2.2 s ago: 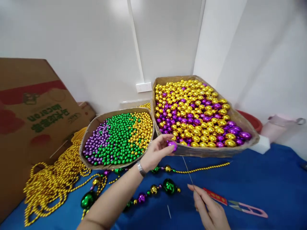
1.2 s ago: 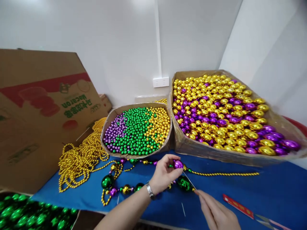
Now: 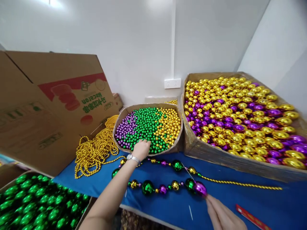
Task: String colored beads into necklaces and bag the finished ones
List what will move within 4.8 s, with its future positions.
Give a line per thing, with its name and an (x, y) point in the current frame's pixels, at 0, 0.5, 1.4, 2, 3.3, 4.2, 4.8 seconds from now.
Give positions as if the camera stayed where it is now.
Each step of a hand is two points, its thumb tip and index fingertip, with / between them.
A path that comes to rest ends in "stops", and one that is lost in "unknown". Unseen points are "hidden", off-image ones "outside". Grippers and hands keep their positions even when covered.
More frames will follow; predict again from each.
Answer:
green, purple and gold bead necklace: (154, 176) (154, 176) (154, 176) (154, 176) (151, 178) (153, 175) (148, 183)
large purple bead: (200, 189) (194, 191) (206, 197) hidden (201, 185) (195, 185) (192, 196)
small green bead: hidden (169, 157) (187, 170) hidden hidden hidden hidden
long beading needle: (191, 176) (187, 181) (199, 186) hidden hidden outside outside
left hand: (150, 147)/(152, 146) (167, 153)/(170, 153) (186, 166)/(188, 166) (223, 212)/(223, 207) (208, 172)/(207, 178) (201, 163)/(200, 167) (212, 182)/(209, 187)
right hand: (211, 207)/(204, 197) (205, 206)/(197, 197) (218, 215)/(210, 203) (227, 217)/(223, 201) unknown

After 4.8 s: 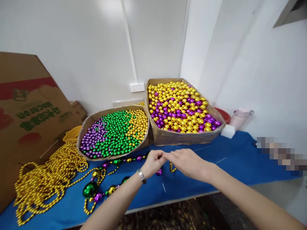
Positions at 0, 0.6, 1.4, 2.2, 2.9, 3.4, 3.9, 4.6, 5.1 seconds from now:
large purple bead: (159, 172) (158, 171) (159, 175) (155, 173) (151, 171) hidden hidden hidden (154, 163)
left hand: (169, 155)/(169, 160) (169, 157)/(169, 161) (172, 159)/(170, 162) (182, 182)/(181, 183) (163, 157)/(164, 160) (158, 164)/(173, 161) (162, 162)/(165, 153) (159, 167)/(166, 161) (148, 162)/(147, 166)
right hand: (176, 161)/(165, 158) (176, 153)/(180, 158) (171, 136)/(170, 141) (136, 150)/(140, 151) (168, 167)/(168, 173) (165, 160)/(158, 163) (165, 175)/(163, 178) (163, 166)/(163, 171) (167, 162)/(169, 170)

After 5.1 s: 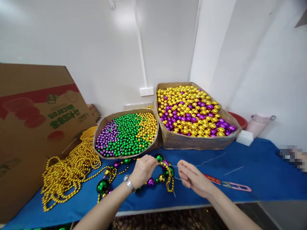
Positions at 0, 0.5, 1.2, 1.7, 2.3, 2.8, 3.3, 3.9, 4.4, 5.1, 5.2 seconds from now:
green, purple and gold bead necklace: (139, 176) (138, 176) (142, 174) (141, 161) (148, 172) (153, 174) (154, 176) (149, 182) (145, 185) stops
large purple bead: (165, 164) (162, 166) (163, 156) (153, 118) (156, 141) (169, 155) (164, 165) (163, 164) (161, 166) (158, 169) (158, 169)
small green bead: hidden hidden hidden (153, 109) (156, 134) (167, 149) (163, 159) hidden hidden hidden hidden
left hand: (159, 163)/(158, 167) (151, 153)/(152, 159) (163, 140)/(164, 145) (136, 86)/(140, 98) (146, 118)/(146, 127) (164, 129)/(163, 139) (166, 140)/(165, 148) (161, 148)/(160, 155) (163, 161)/(163, 167) (151, 159)/(152, 165) (153, 160)/(155, 163)
right hand: (178, 164)/(180, 172) (184, 170)/(184, 176) (174, 151)/(174, 156) (165, 106)/(176, 111) (166, 132)/(172, 136) (176, 144)/(177, 153) (172, 158)/(168, 147) (168, 174)/(164, 161) (166, 160)/(164, 160) (165, 159)/(166, 162) (165, 160)/(165, 163)

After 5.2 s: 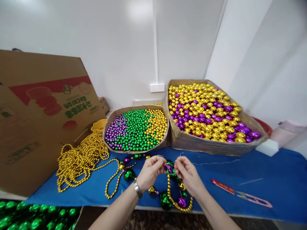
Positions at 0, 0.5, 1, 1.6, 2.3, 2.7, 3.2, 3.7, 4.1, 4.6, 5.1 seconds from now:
large purple bead: (168, 169) (167, 172) (166, 173) hidden hidden (164, 173) (166, 176) (166, 175) (165, 175) (164, 175) hidden
left hand: (164, 160)/(165, 162) (167, 164)/(166, 164) (166, 165)/(164, 164) (170, 172)/(172, 169) (150, 158)/(150, 163) (152, 161)/(153, 166) (171, 163)/(172, 167) (167, 159)/(168, 165) (170, 162)/(167, 169) (162, 159)/(163, 166) (156, 160)/(155, 165)
right hand: (176, 160)/(176, 164) (172, 163)/(171, 168) (170, 163)/(168, 164) (172, 164)/(172, 170) (192, 157)/(188, 163) (188, 164)/(187, 168) (172, 153)/(170, 154) (169, 169)/(167, 170) (163, 167)/(162, 172) (174, 166)/(175, 172) (189, 157)/(187, 163)

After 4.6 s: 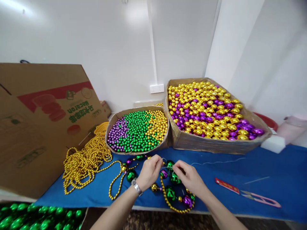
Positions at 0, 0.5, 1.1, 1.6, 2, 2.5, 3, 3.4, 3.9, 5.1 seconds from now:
green, purple and gold bead necklace: (156, 183) (157, 182) (155, 182) (155, 182) (154, 183) (160, 180) (158, 177) stops
large purple bead: (164, 174) hidden hidden (173, 169) (182, 171) hidden hidden hidden hidden hidden
small green bead: hidden hidden hidden hidden hidden (184, 166) (185, 170) (185, 175) (187, 181) (187, 175)
pink thread snips: (261, 199) (261, 199) (261, 199) (261, 199) (260, 198) (259, 197) (258, 196) (242, 185) (199, 180) (213, 191)
red lighter: (227, 186) (227, 186) (227, 186) (227, 186) (227, 186) (227, 186) (227, 186) (227, 186) hidden (221, 181)
left hand: (162, 159)/(163, 166) (156, 160)/(155, 166) (156, 155)/(159, 160) (161, 158)/(163, 158) (182, 176)/(186, 171) (188, 173)/(191, 166) (187, 172)/(190, 166) (188, 180)/(191, 168) (190, 187)/(195, 172) (190, 181)/(190, 160)
right hand: (174, 166)/(175, 171) (189, 156)/(188, 163) (174, 167)/(173, 166) (175, 153)/(176, 159) (176, 146)/(178, 153) (209, 137)/(204, 141) (267, 201)/(251, 192) (245, 186)/(234, 179) (199, 183)/(194, 183) (220, 180)/(217, 179)

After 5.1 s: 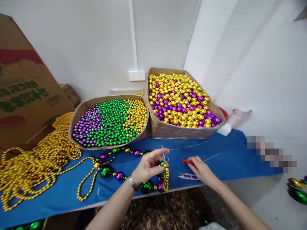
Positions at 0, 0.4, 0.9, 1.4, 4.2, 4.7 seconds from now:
green, purple and gold bead necklace: (132, 171) (131, 171) (130, 171) (131, 171) outside hidden
small green bead: (162, 164) (165, 167) (166, 168) (167, 168) hidden hidden
red lighter: (189, 162) (178, 163) (176, 162) (177, 163) hidden hidden
left hand: (165, 169)/(166, 149) (169, 174)/(171, 153) (169, 174)/(171, 152) (170, 174)/(173, 152) (196, 160)/(199, 147) (187, 163)/(190, 152)
right hand: (188, 162)/(186, 162) (176, 163)/(177, 168) (172, 160)/(175, 166) (171, 162)/(176, 165) unknown

